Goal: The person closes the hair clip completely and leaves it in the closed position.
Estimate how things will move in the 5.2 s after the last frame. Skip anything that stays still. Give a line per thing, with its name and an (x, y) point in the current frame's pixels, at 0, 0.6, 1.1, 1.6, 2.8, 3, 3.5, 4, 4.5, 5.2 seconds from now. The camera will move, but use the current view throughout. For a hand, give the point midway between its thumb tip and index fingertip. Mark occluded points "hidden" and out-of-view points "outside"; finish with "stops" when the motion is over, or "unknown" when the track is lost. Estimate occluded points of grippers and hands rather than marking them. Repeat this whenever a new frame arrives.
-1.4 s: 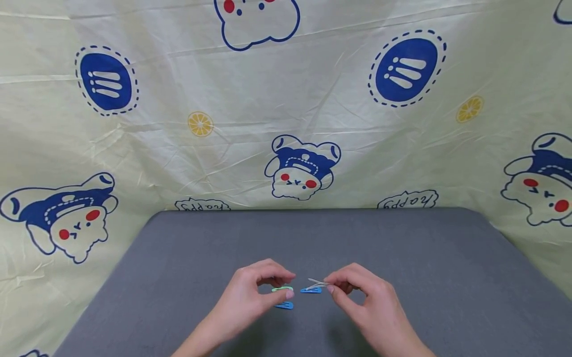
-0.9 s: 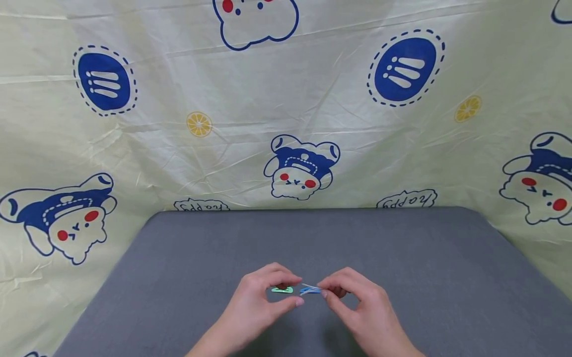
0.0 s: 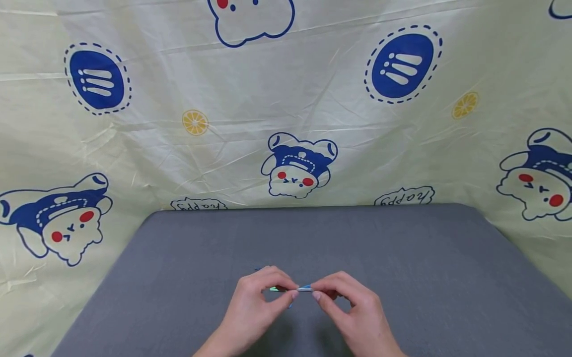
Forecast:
white snap hair clip: (305, 290) (306, 290) (306, 293) (309, 290) (314, 294) (315, 294) (314, 295) (314, 297) stops
left hand: (310, 290) (311, 291) (310, 293) (312, 292) (314, 295) (315, 295) (315, 298) stops

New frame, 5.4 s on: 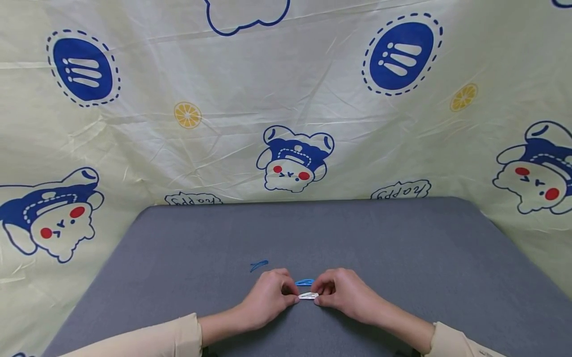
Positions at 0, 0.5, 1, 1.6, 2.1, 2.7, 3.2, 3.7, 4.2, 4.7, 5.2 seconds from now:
blue snap hair clip: (259, 265) (259, 265) (259, 265) (259, 265) (259, 265) (259, 265) (259, 265) (258, 264) (259, 266) (262, 259) (266, 251)
left hand: (310, 296) (310, 297) (306, 293) (290, 278) (268, 266) (254, 265) (253, 266) (253, 266) (254, 265) (254, 264) (261, 257)
right hand: (322, 295) (323, 294) (321, 289) (312, 277) (297, 265) (283, 257) (275, 259) (273, 259) (274, 259) (276, 255) (282, 247)

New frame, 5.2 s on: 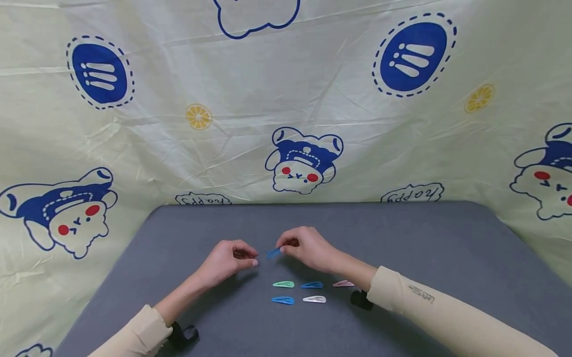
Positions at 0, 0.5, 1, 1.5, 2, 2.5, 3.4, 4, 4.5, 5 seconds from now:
blue snap hair clip: (273, 253) (285, 247) (296, 245) (306, 252) (314, 263) (317, 271) (316, 280) (310, 287) stops
left hand: (269, 258) (275, 249) (285, 246) (294, 250) (303, 264) (305, 276) (311, 281) (317, 290) stops
right hand: (290, 249) (300, 245) (312, 245) (322, 250) (331, 262) (333, 270) (333, 280) (328, 287) stops

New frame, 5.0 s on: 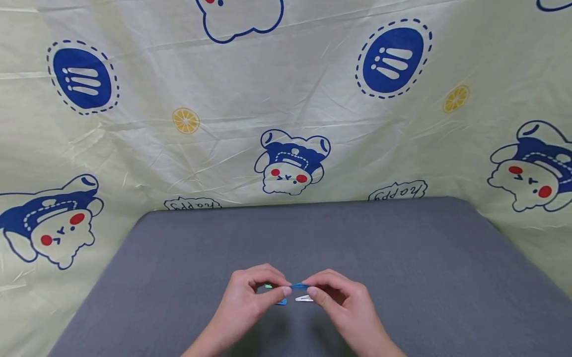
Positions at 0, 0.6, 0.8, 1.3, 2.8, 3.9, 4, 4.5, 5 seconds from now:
blue snap hair clip: (299, 287) (300, 294) (301, 289) (304, 285) (338, 282) (342, 289) stops
left hand: (303, 287) (305, 292) (305, 289) (308, 288) (337, 285) (341, 291) stops
right hand: (314, 285) (316, 289) (317, 286) (320, 279) (351, 282) (355, 288) stops

